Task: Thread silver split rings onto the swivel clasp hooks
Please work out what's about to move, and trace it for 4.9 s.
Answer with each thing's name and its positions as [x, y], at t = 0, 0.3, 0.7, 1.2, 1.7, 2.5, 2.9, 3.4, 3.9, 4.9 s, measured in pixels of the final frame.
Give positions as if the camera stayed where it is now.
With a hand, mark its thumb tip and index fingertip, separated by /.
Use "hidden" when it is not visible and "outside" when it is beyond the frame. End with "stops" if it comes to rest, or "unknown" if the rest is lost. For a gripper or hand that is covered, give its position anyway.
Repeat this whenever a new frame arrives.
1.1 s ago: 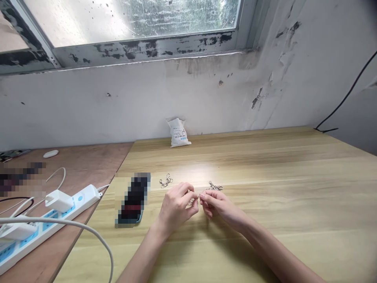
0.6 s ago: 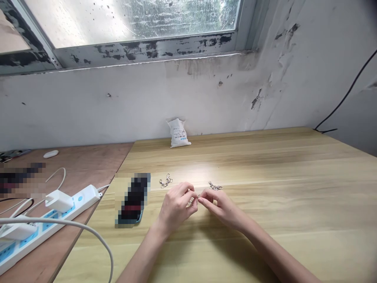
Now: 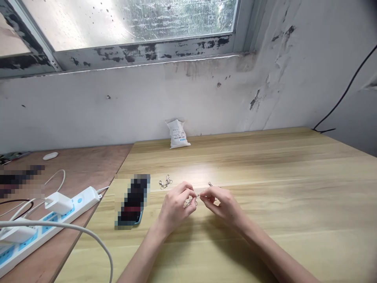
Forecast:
silver swivel clasp hook: [199, 196] [199, 197] [200, 196] [196, 199] [220, 180] hidden hidden hidden hidden hidden
silver swivel clasp hook: [161, 184] [161, 184] [161, 184] [161, 184] [161, 184] [161, 184] [161, 184] [162, 186] [165, 187] [198, 198]
left hand: [192, 197]/[195, 198] [192, 198]/[195, 199] [192, 197]/[194, 199] [190, 195]/[192, 198] [185, 200]/[187, 206] [187, 189]/[189, 178] [193, 196]/[193, 194] [160, 188]/[161, 187] [164, 187]/[165, 190] [197, 199]/[198, 200]
right hand: [204, 197]/[203, 201] [202, 200]/[202, 203] [204, 197]/[203, 197] [204, 201]/[197, 202] [222, 180]/[220, 181] [207, 188]/[203, 186] [211, 186]/[207, 186] [211, 187]/[208, 188] [210, 187]/[208, 189] [198, 201]/[195, 209]

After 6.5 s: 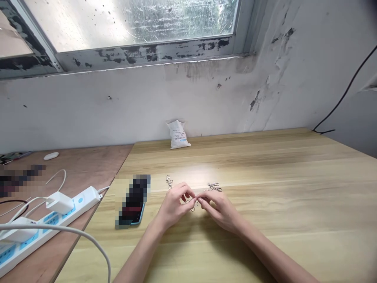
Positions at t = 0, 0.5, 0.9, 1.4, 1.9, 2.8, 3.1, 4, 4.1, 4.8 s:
silver swivel clasp hook: [197, 198] [199, 202] [200, 201] [204, 208] [204, 203] [218, 181] [221, 181] hidden hidden hidden
left hand: [195, 199]/[195, 201] [192, 203]/[194, 204] [194, 202]/[196, 205] [196, 202]/[197, 207] [195, 199]/[202, 203] [176, 194]/[179, 198] [174, 194]/[177, 197] [168, 183]/[170, 187] [167, 184]/[168, 187] [180, 183]/[178, 186]
right hand: [200, 200]/[196, 203] [201, 202]/[200, 208] [203, 200]/[201, 206] [206, 206]/[215, 218] [209, 202]/[220, 212] [218, 183]/[221, 192] [223, 182]/[223, 186] [210, 193]/[207, 190] [210, 192]/[207, 190] [205, 192]/[201, 191]

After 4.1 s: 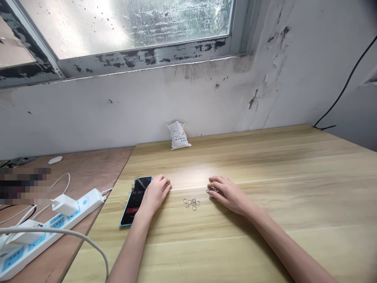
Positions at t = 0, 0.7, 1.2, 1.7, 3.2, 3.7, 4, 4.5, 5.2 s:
silver swivel clasp hook: hidden [181, 192] [198, 195] [200, 195] [203, 193] [200, 194] [199, 199] [221, 178] hidden
silver split ring: hidden [179, 188] hidden hidden [199, 194] [198, 194] [195, 192] hidden hidden
left hand: [169, 184]/[170, 188] [181, 183]/[179, 186] [199, 194]/[194, 194] [203, 198]/[202, 199] [192, 196]/[196, 199] [194, 197]/[195, 200] [191, 195]/[193, 198] [182, 198]/[185, 202] [164, 186]/[167, 189]
right hand: [211, 192]/[208, 190] [206, 191]/[203, 190] [200, 197]/[197, 202] [203, 196]/[196, 193] [205, 187]/[204, 201] [203, 196]/[199, 194] [201, 201]/[199, 205] [223, 178]/[220, 180] [220, 181]/[218, 182]

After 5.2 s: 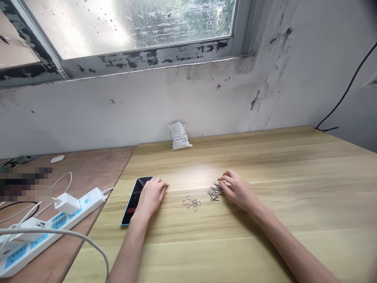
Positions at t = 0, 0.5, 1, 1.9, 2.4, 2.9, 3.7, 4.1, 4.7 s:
silver swivel clasp hook: [167, 186] [199, 197] [200, 196] [200, 198] [199, 196] [200, 200] hidden hidden hidden
silver split ring: hidden hidden hidden [198, 199] [197, 196] [194, 191] hidden hidden hidden
left hand: [165, 186]/[168, 188] [200, 198]/[200, 197] [199, 195]/[199, 194] [197, 197]/[200, 198] [193, 195]/[196, 196] [190, 192]/[193, 192] [193, 200]/[196, 201] [185, 197]/[189, 201] [199, 201]/[202, 190]
right hand: [221, 181]/[219, 183] [206, 198]/[201, 193] [203, 197]/[201, 208] [201, 200]/[201, 208] [201, 197]/[201, 204] [202, 201]/[199, 203] [203, 204]/[194, 202] [224, 176]/[218, 175] [205, 197]/[200, 185]

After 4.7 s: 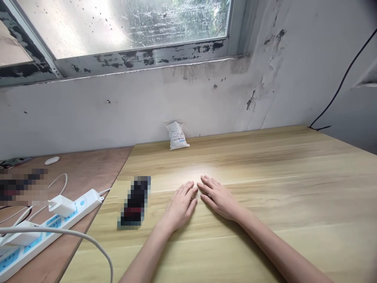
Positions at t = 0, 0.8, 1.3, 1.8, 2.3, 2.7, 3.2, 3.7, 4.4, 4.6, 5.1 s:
silver swivel clasp hook: hidden [202, 186] [202, 188] [202, 191] [195, 197] [194, 196] [194, 199] [202, 192] [196, 193] stops
left hand: [196, 201]/[199, 190] [187, 199]/[187, 201] [187, 198]/[187, 201] [190, 196]/[191, 200] [192, 196]/[195, 200] [192, 197]/[193, 202] [185, 193]/[185, 196] [187, 194]/[187, 197] [189, 195]/[187, 198] [191, 197]/[190, 200] [190, 197]/[190, 199]
right hand: [202, 196]/[197, 185] [208, 190]/[205, 188] [207, 187]/[206, 191] [206, 191]/[205, 192] [198, 196]/[196, 199] [199, 196]/[195, 199] [198, 198]/[196, 199] [205, 189]/[208, 195] [199, 191]/[200, 194] stops

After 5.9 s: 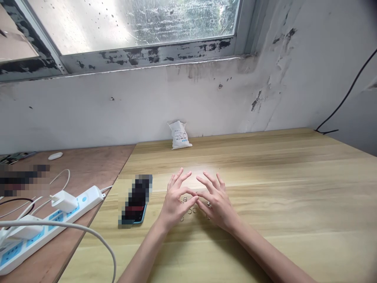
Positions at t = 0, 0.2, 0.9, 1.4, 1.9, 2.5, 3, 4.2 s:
left hand: [196, 196]/[197, 199] [195, 195]/[195, 197] [192, 190]/[193, 193] [193, 195]/[194, 191] [194, 205]/[193, 201] [190, 200]/[189, 202] [188, 192]/[192, 197] [195, 197]/[196, 197]
right hand: [198, 197]/[194, 195] [199, 195]/[196, 195] [202, 193]/[198, 193] [204, 194]/[196, 194] [204, 197]/[192, 195] [200, 199]/[197, 202] [201, 197]/[198, 200] [209, 192]/[210, 195]

